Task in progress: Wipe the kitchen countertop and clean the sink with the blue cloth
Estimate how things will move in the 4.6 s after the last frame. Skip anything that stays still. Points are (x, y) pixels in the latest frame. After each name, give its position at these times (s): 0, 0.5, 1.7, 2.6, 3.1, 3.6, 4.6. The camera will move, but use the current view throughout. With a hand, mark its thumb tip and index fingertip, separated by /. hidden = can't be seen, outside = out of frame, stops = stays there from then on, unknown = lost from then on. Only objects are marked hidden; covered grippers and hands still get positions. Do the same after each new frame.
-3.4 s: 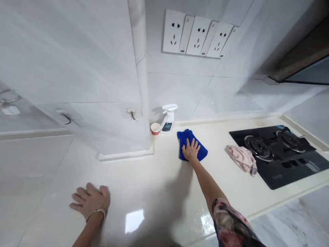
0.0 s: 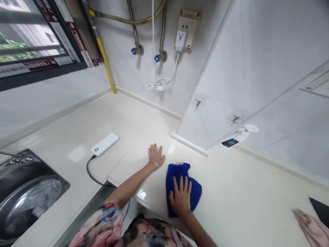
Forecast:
blue cloth: (182, 188) (158, 155) (149, 129) (163, 153) (152, 156) (162, 181) (144, 136)
left hand: (162, 156)/(159, 147) (141, 148)/(142, 141) (141, 148)/(140, 141) (153, 157)/(151, 153) (140, 148)/(139, 141) (172, 196)/(179, 183) (154, 136)/(152, 130)
right hand: (170, 192)/(174, 178) (150, 160)/(151, 148) (143, 133)/(144, 125) (168, 166)/(170, 156) (198, 210)/(200, 198) (201, 216)/(202, 203) (201, 216)/(202, 203)

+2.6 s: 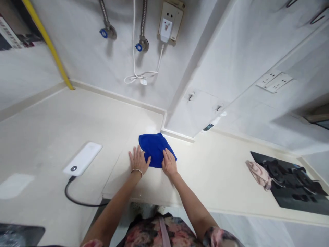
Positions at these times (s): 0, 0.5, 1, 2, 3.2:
blue cloth: (156, 150) (147, 155) (163, 175) (132, 137) (148, 121)
left hand: (148, 156)/(144, 152) (132, 151)/(128, 144) (176, 184)/(179, 171) (143, 134)/(138, 129) (160, 119)/(161, 117)
right hand: (164, 159)/(163, 150) (197, 187)/(196, 177) (200, 190)/(199, 180) (200, 190)/(199, 180) (196, 189)/(200, 179)

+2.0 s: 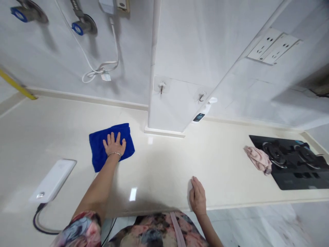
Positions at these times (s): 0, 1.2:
blue cloth: (112, 145) (131, 121)
left hand: (124, 139)/(119, 133) (143, 117)/(145, 114)

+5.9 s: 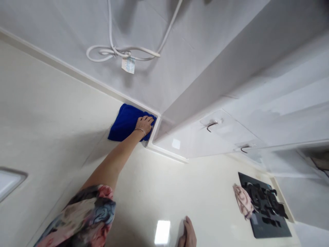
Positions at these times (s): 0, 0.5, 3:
blue cloth: (132, 123) (126, 133) (135, 126)
left hand: (150, 125)/(155, 121) (144, 137)/(151, 132) (155, 122)/(157, 120)

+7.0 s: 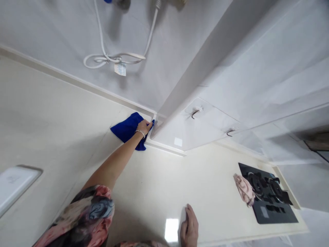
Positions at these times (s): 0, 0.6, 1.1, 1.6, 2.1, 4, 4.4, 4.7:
blue cloth: (132, 130) (127, 145) (127, 144) (130, 137) (134, 129) (127, 136) (116, 148) (112, 146)
left hand: (151, 123)/(149, 125) (146, 138)/(145, 139) (147, 135)/(146, 136) (152, 124)/(150, 125) (153, 113)/(151, 115) (111, 121)/(108, 114) (117, 140)/(120, 134) (132, 139)/(133, 133)

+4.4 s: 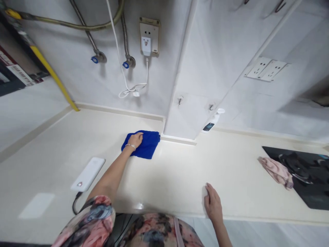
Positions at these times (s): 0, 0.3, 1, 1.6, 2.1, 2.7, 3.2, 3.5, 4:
blue cloth: (142, 143) (140, 144) (147, 131) (148, 130) (144, 142) (148, 131) (147, 131) (144, 140) (143, 148)
left hand: (142, 137)/(142, 134) (151, 137)/(151, 133) (160, 125)/(157, 124) (158, 123)/(157, 123) (157, 137)/(156, 132) (159, 127)/(162, 125) (159, 129)/(161, 128) (158, 139)/(160, 137) (154, 141)/(155, 139)

